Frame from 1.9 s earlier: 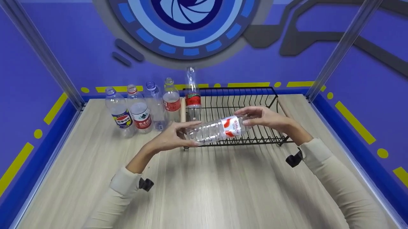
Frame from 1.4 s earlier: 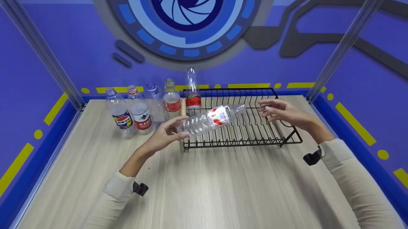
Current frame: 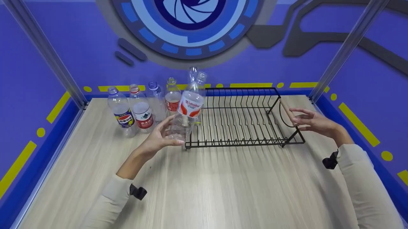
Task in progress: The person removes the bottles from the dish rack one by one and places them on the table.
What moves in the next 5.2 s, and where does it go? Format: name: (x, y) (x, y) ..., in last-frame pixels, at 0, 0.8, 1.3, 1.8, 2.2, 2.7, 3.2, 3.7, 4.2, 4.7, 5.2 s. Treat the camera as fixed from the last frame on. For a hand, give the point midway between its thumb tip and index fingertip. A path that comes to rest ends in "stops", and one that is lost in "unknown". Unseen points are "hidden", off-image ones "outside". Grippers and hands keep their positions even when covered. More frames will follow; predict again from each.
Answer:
clear bottle with white and red label: (188, 111) (169, 111) (144, 113) (106, 115) (90, 120) (96, 122) (98, 123) (103, 121) stops
left hand: (182, 130) (170, 131) (150, 131) (119, 129) (105, 131) (105, 134) (107, 137) (112, 134) (113, 133) (110, 139) (139, 144)

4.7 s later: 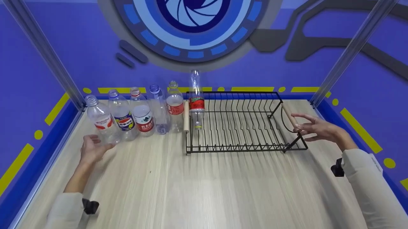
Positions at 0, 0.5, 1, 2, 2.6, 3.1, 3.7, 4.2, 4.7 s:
left hand: (109, 142) (139, 148) (176, 141) (191, 134) stops
right hand: (296, 122) (296, 122) (295, 122) (296, 122) (289, 111) (247, 104) (213, 104) (203, 108) (203, 108)

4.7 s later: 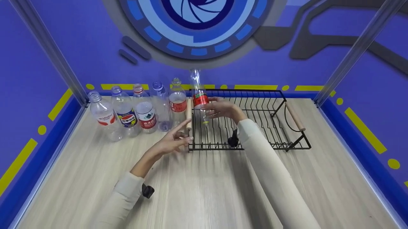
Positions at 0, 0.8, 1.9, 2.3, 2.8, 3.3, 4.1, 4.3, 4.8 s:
clear bottle with red and green label: (200, 97) (220, 97) (234, 122) (230, 128) (224, 135) (221, 135) (207, 133) (203, 132) (193, 126)
left hand: (193, 131) (193, 131) (194, 131) (189, 122) (207, 139) (206, 140) (191, 138) (187, 138) (178, 135)
right hand: (206, 106) (235, 99) (254, 117) (251, 122) (245, 128) (246, 130) (267, 123) (271, 122) (280, 122)

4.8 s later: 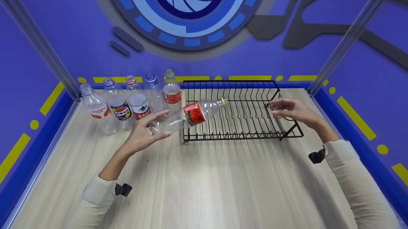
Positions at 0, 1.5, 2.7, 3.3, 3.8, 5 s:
clear bottle with red and green label: (187, 116) (151, 109) (132, 115) (115, 117) (102, 121) (71, 123)
left hand: (173, 126) (150, 128) (138, 134) (125, 131) (116, 134) (85, 132)
right hand: (274, 112) (288, 110) (292, 109) stops

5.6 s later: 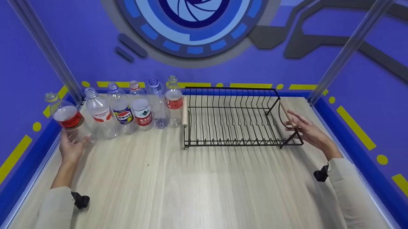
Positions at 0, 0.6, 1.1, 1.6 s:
clear bottle with red and green label: (73, 122) (79, 119) stops
left hand: (83, 130) (89, 128) (93, 130) (85, 132)

